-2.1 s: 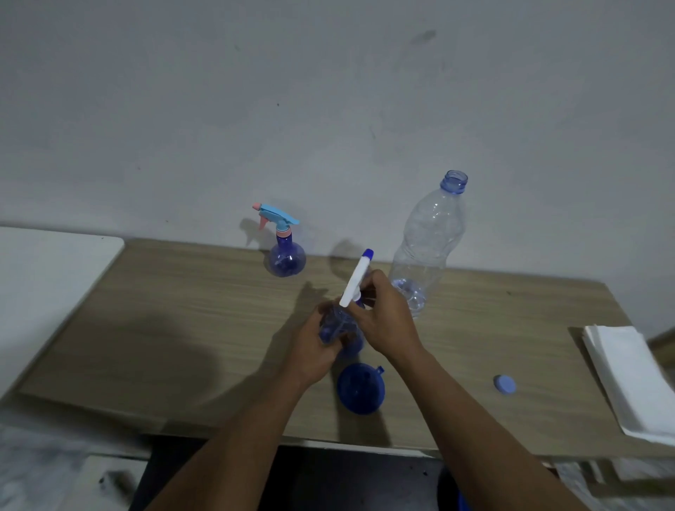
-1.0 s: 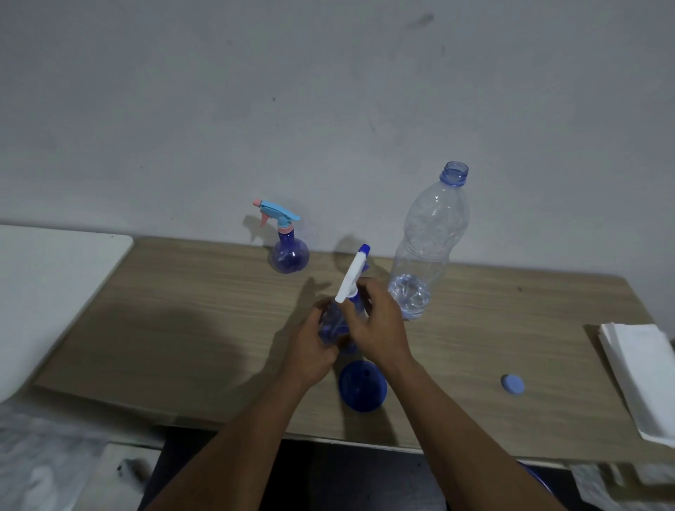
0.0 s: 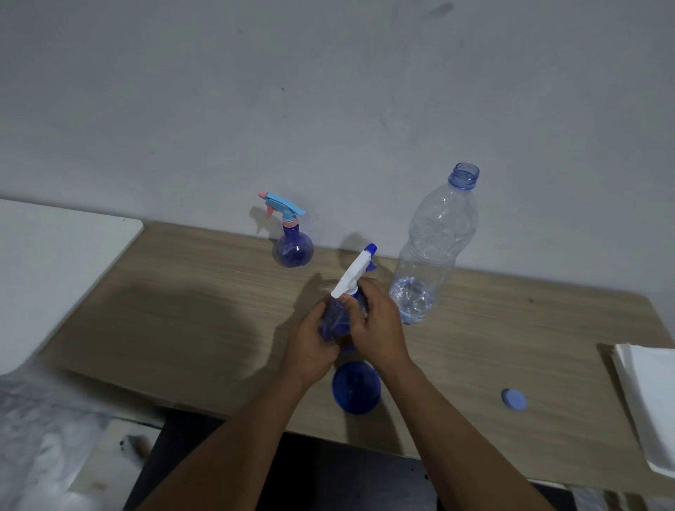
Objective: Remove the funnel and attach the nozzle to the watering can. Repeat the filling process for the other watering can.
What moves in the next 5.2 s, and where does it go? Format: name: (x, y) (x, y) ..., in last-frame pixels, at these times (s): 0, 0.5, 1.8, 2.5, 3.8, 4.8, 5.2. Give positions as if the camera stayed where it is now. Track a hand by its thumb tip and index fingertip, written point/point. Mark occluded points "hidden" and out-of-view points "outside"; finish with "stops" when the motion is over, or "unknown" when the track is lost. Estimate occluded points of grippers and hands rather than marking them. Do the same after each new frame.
blue pear-shaped spray bottle: (339, 323) (332, 316) (323, 507) (350, 509) (226, 258) (233, 231) (233, 231)
white and blue spray nozzle: (354, 272) (344, 264) (254, 404) (279, 405) (200, 201) (206, 181) (206, 181)
small round purple bottle: (294, 247) (294, 247) (294, 247) (294, 247) hidden (284, 247) (294, 266)
light blue and pink spray nozzle: (283, 205) (283, 205) (283, 205) (283, 205) (283, 205) (273, 203) (276, 219)
left hand: (349, 338)/(344, 306) (349, 338)/(329, 306) (162, 409)/(146, 362) (169, 424)/(149, 376) (213, 268)/(209, 246) (267, 257)/(264, 251) (281, 272)/(281, 249)
right hand: (343, 294)/(343, 290) (326, 288)/(348, 254) (230, 437)/(251, 433) (250, 445)/(283, 426) (212, 212)/(205, 205) (272, 217)/(287, 199) (282, 229)/(287, 227)

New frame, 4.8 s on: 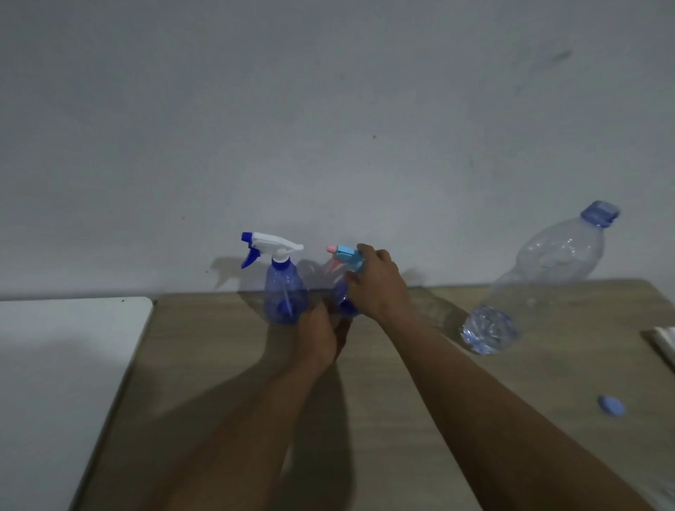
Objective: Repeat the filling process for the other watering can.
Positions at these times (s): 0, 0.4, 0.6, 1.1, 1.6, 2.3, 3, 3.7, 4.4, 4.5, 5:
small round purple bottle: (344, 298) (365, 319) (385, 333) (456, 370) (448, 373) (448, 372) (447, 373) (449, 374) (456, 367) stops
light blue and pink spray nozzle: (347, 256) (372, 277) (404, 291) (502, 339) (497, 345) (521, 356) (534, 361) (583, 374) (652, 358) (661, 361) outside
left hand: (346, 317)/(337, 310) (366, 331)/(355, 304) (400, 345)/(383, 317) (490, 389)/(471, 374) (461, 384)/(451, 371) (477, 386)/(464, 370) (481, 384)/(467, 360) (484, 386)/(472, 371) (491, 384)/(469, 360) (493, 384)/(473, 360) (487, 388)/(467, 358)
right hand: (350, 273)/(357, 249) (378, 287)/(380, 284) (405, 299)/(408, 297) (473, 345)/(482, 328) (468, 353)/(476, 344) (481, 356)/(471, 349) (476, 354)/(469, 346) (490, 365)/(485, 318) (524, 329)/(520, 304) (524, 328)/(520, 308) (534, 338)/(542, 278)

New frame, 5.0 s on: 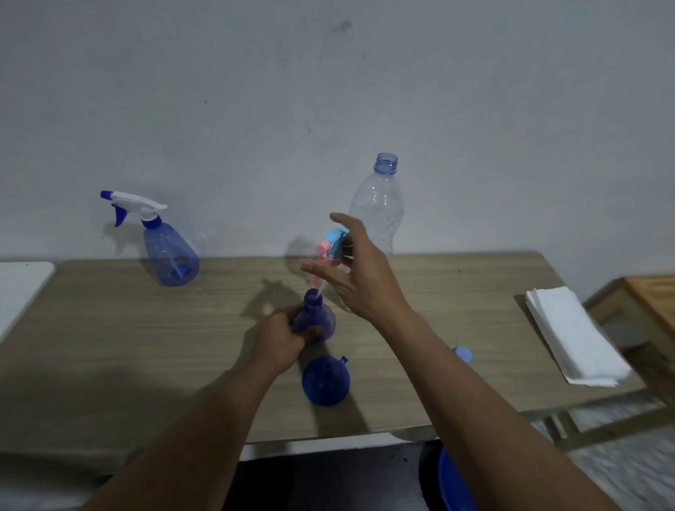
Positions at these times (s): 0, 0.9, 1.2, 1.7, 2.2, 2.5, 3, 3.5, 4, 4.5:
light blue and pink spray nozzle: (333, 242) (376, 339) (374, 339) (377, 345) stops
blue plastic funnel: (326, 380) (326, 380) (326, 380) (323, 380) (349, 332) (322, 278) (310, 281) (310, 284) (313, 282) (315, 282)
large clear plastic water bottle: (376, 218) (376, 218) (376, 218) (376, 218) (376, 218) (376, 218) (376, 218) (376, 218) (370, 234) (409, 243)
left hand: (323, 330)/(314, 307) (325, 329)/(312, 318) (326, 328)/(313, 320) (326, 331)/(314, 312) (320, 332)/(311, 312) (322, 332)/(312, 313) (321, 331)/(314, 315) (334, 322)/(286, 281) (341, 297)/(307, 259) (340, 294)/(313, 264)
right hand: (301, 263)/(328, 219) (361, 345)/(381, 325) (367, 345)/(381, 320) (324, 399)/(320, 355) (339, 350)/(352, 302) (316, 300)/(338, 273) (304, 306)/(327, 259) (352, 250)/(397, 216) (358, 230)/(390, 174) (394, 244)/(348, 205)

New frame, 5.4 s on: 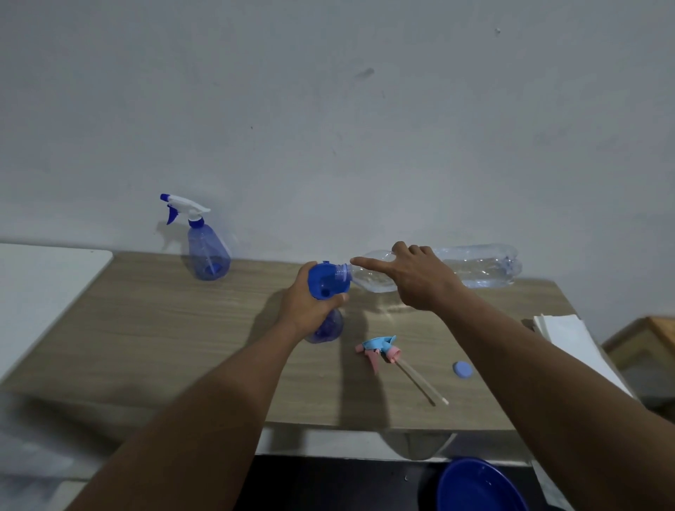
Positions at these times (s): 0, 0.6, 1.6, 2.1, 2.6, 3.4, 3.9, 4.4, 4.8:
light blue and pink spray nozzle: (378, 346) (378, 346) (378, 346) (378, 346) (378, 346) (378, 346) (378, 346) (369, 342) (372, 329)
blue plastic funnel: (327, 281) (328, 281) (326, 279) (324, 281) (316, 281) (349, 291) (332, 374) stops
large clear plastic water bottle: (430, 269) (437, 263) (392, 250) (379, 243) stops
left hand: (346, 295)/(326, 267) (347, 295)/(325, 266) (347, 294)/(324, 265) (351, 302)/(298, 258) (318, 319)/(315, 310) (324, 323)/(322, 309) stops
right hand: (403, 271)/(355, 247) (404, 269)/(360, 245) (381, 249)/(411, 199) (382, 251)/(409, 205) (304, 296)/(327, 259) (334, 305)/(356, 275) (315, 393)/(335, 352) (365, 348)/(371, 323) (379, 334)/(375, 326)

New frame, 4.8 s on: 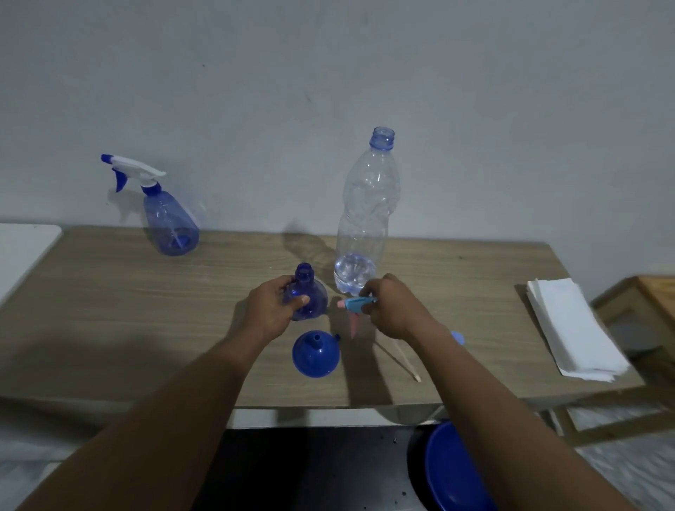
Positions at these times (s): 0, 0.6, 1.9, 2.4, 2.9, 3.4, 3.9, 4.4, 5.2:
light blue and pink spray nozzle: (358, 305) (308, 179) (294, 252) (293, 250) (299, 249) stops
right hand: (366, 309)/(362, 300) (321, 186)/(321, 179) (295, 275)/(307, 267) (302, 269)/(299, 262) (300, 270)/(306, 265) (294, 276)/(310, 266) (293, 274)/(307, 268) (299, 272)/(303, 270) (293, 270)/(307, 270)

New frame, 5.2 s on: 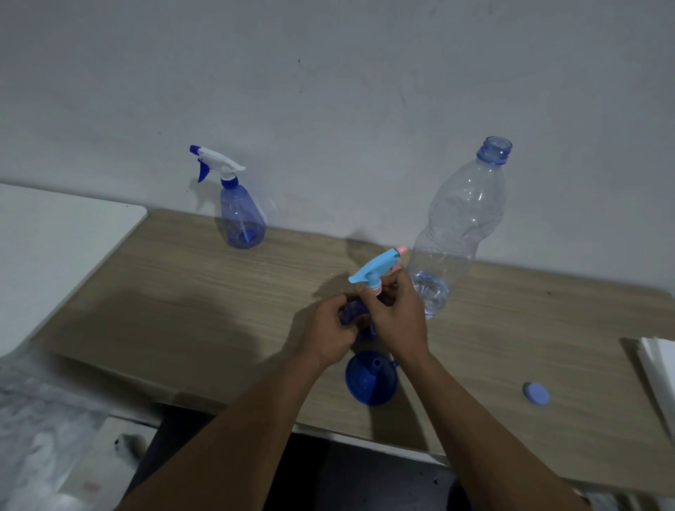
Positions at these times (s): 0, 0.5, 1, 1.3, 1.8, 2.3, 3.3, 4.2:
small round purple bottle: (358, 317) (350, 316) (350, 315) (349, 316) (348, 315) (348, 316) (348, 311) (335, 309)
light blue and pink spray nozzle: (377, 268) (368, 269) (369, 268) (367, 268) (367, 268) (368, 269) (367, 268) (349, 230)
left hand: (362, 320)/(366, 304) (353, 320)/(357, 298) (353, 320)/(355, 300) (353, 320)/(358, 300) (356, 319)/(357, 297) (353, 321)/(357, 299) (358, 317)/(362, 302) (302, 297)/(284, 288)
right hand: (361, 285)/(376, 287) (345, 288)/(363, 281) (347, 286)/(364, 280) (348, 288)/(359, 284) (355, 286)/(361, 279) (352, 285)/(361, 282) (358, 288)/(354, 292) (337, 246)/(338, 231)

